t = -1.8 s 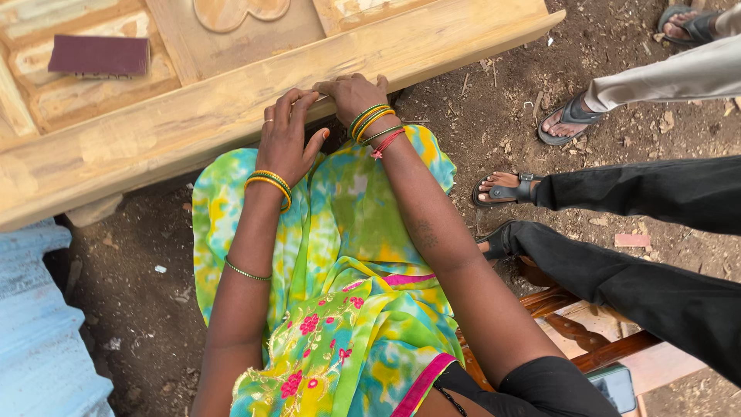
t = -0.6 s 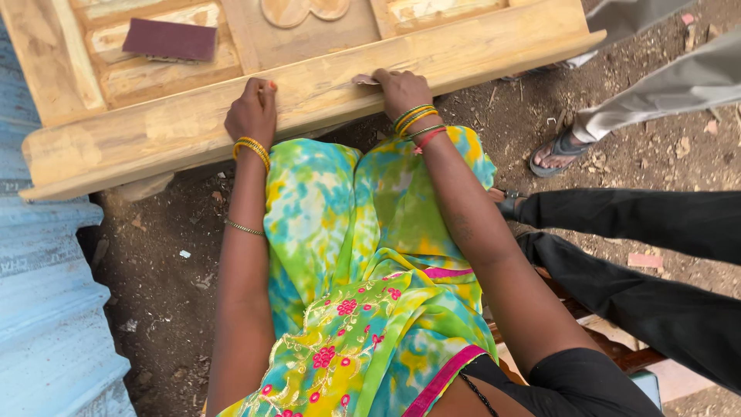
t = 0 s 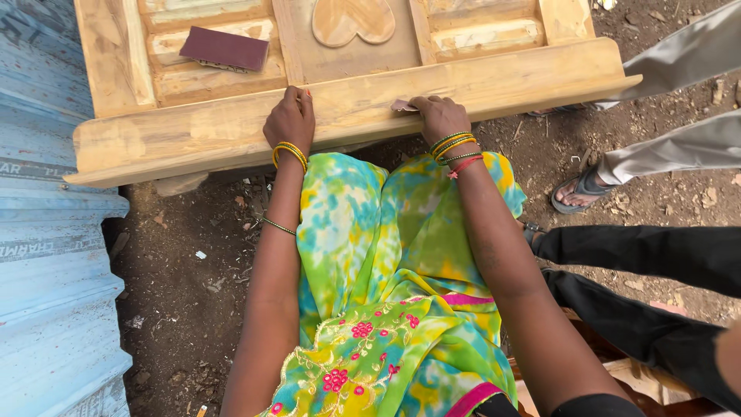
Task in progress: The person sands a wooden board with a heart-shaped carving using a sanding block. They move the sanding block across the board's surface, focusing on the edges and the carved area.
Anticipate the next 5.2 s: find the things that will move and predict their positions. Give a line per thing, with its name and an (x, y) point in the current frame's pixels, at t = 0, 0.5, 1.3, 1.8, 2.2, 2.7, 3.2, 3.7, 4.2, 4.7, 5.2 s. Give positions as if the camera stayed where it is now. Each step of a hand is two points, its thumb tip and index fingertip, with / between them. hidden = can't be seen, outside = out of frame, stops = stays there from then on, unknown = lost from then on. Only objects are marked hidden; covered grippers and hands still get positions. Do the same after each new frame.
small folded piece of sandpaper: (404, 105) (406, 124) stops
left hand: (306, 90)/(301, 102) (306, 98)/(301, 108) (304, 105)/(298, 115) stops
right hand: (423, 110)/(414, 105) (429, 124)/(415, 113) (426, 126)/(412, 116) (422, 124)/(411, 118) stops

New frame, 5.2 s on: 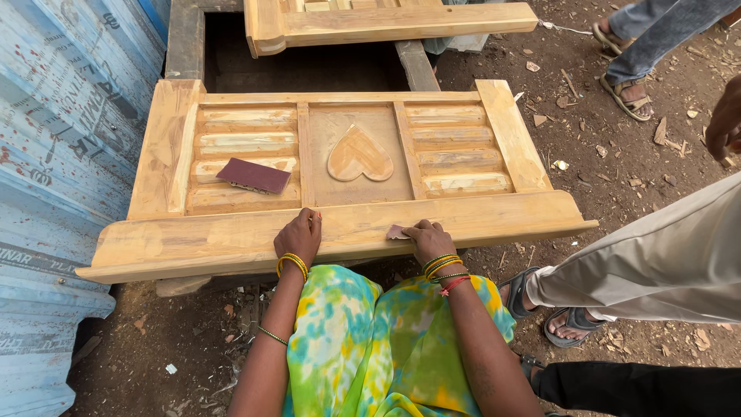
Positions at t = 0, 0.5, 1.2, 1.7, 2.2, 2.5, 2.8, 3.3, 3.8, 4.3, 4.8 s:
small folded piece of sandpaper: (398, 233) (399, 235) (398, 234) (400, 235) (400, 235) (401, 234) (402, 236) (483, 171) (498, 193) (478, 192) (473, 200)
left hand: (319, 216)/(313, 224) (319, 215)/(313, 224) (320, 216)/(314, 224) (321, 216)/(315, 224) (321, 215)/(315, 224) (324, 216)/(318, 224) (329, 218)/(321, 223) (332, 214)/(323, 219) (358, 206)/(352, 202) (433, 255)/(424, 232) (428, 250)/(424, 233)
right hand: (413, 238)/(405, 232) (413, 238)/(405, 233) (414, 237)/(405, 232) (414, 239)/(406, 233) (416, 240)/(406, 233) (417, 239)/(407, 232) (421, 243)/(408, 234) (494, 171)/(492, 164) (509, 191)/(504, 188) (481, 191)/(473, 189) (496, 187)/(489, 189)

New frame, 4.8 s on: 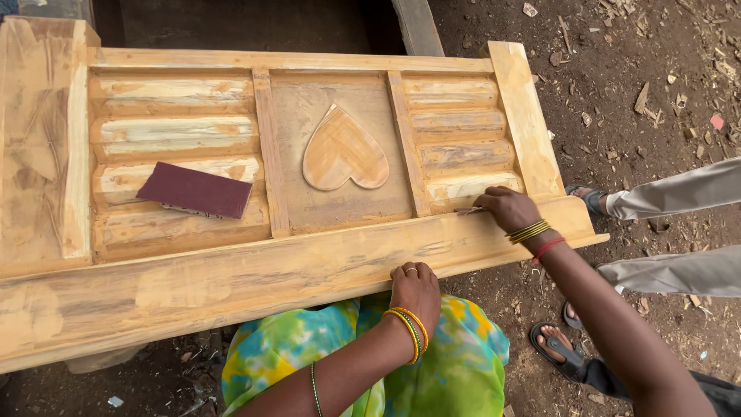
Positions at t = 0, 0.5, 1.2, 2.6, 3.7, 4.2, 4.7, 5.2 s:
small folded piece of sandpaper: (468, 210) (508, 197) (451, 210) (497, 187) (496, 179) (493, 184) (480, 189) (469, 198)
left hand: (423, 296)/(418, 270) (426, 297)/(423, 268) (432, 294)/(429, 266) (435, 298)/(427, 271) (443, 296)/(429, 268) (444, 294)/(430, 269) (448, 292)/(434, 264) (443, 285)/(431, 260)
right hand: (497, 199)/(488, 198) (519, 195)/(508, 196) (467, 206)/(457, 208) (497, 186)/(501, 177) (496, 181)/(499, 172) (490, 189)/(494, 183) (480, 194)/(484, 185) (479, 193)/(478, 186)

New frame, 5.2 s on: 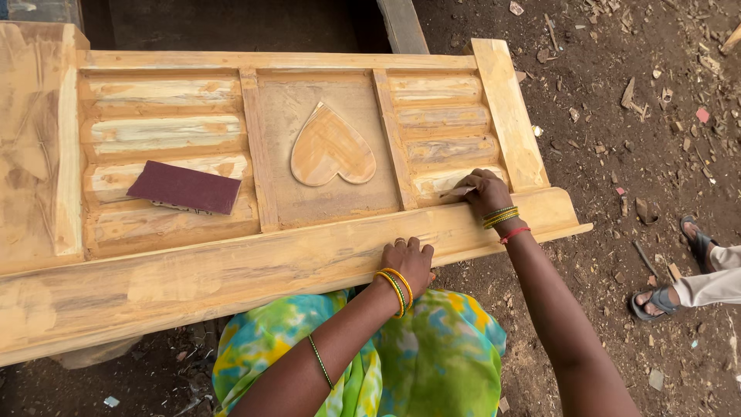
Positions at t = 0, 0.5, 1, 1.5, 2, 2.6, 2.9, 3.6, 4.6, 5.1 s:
small folded piece of sandpaper: (457, 192) (471, 170) (466, 178) (467, 178) (462, 180) (457, 184) (460, 182) (456, 185) (457, 188) (476, 177)
right hand: (467, 187)/(466, 180) (467, 182)/(473, 175) (467, 187)/(467, 180) (474, 190)/(469, 183) (466, 186)/(468, 180) (466, 187)/(463, 180) (468, 184)/(467, 178) (462, 190)/(459, 184) (463, 186)/(461, 184) (481, 176)/(482, 174)

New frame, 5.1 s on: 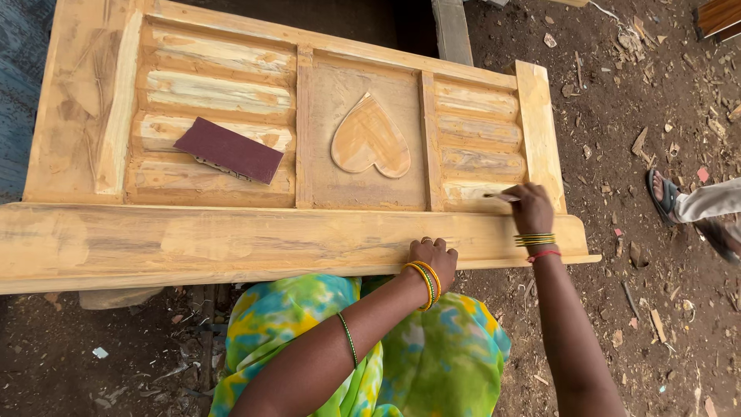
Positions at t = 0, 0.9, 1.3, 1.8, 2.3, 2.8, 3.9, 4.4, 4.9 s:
small folded piece of sandpaper: (501, 197) (491, 216) (474, 213) (480, 210) (461, 187) (455, 201) (450, 202) (448, 204) (481, 199)
left hand: (448, 276)/(443, 254) (449, 280)/(445, 259) (446, 280)/(446, 256) (455, 275)/(449, 252) (452, 280)/(446, 255) (451, 280)/(446, 256) (447, 295)/(444, 267) stops
right hand: (506, 196)/(508, 195) (510, 214)/(493, 214) (492, 216)/(482, 214) (494, 205)/(487, 208) (475, 189)/(474, 177) (461, 206)/(462, 193) (444, 214)/(451, 198) (451, 209)/(457, 199) (466, 214)/(476, 196)

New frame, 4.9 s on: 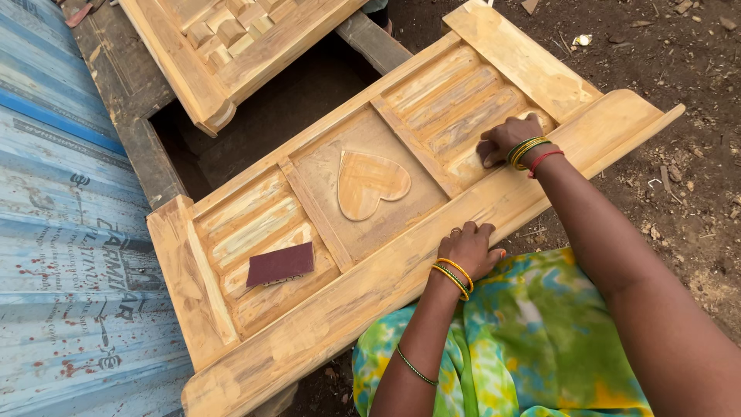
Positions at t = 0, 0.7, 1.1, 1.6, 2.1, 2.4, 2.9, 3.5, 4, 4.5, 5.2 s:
small folded piece of sandpaper: (487, 152) (471, 179) (479, 144) (463, 184) (463, 184) (499, 159) (502, 158) (494, 161) (487, 166) (481, 171) (471, 178)
right hand: (484, 174)/(483, 153) (474, 185)/(468, 175) (482, 145)/(481, 139) (473, 179)/(468, 173) (466, 179)/(465, 174) (499, 154)/(499, 151) (505, 153)/(505, 151) (491, 160)/(491, 153) (489, 164)/(488, 158) (488, 167)/(483, 164) (478, 172)/(476, 167)

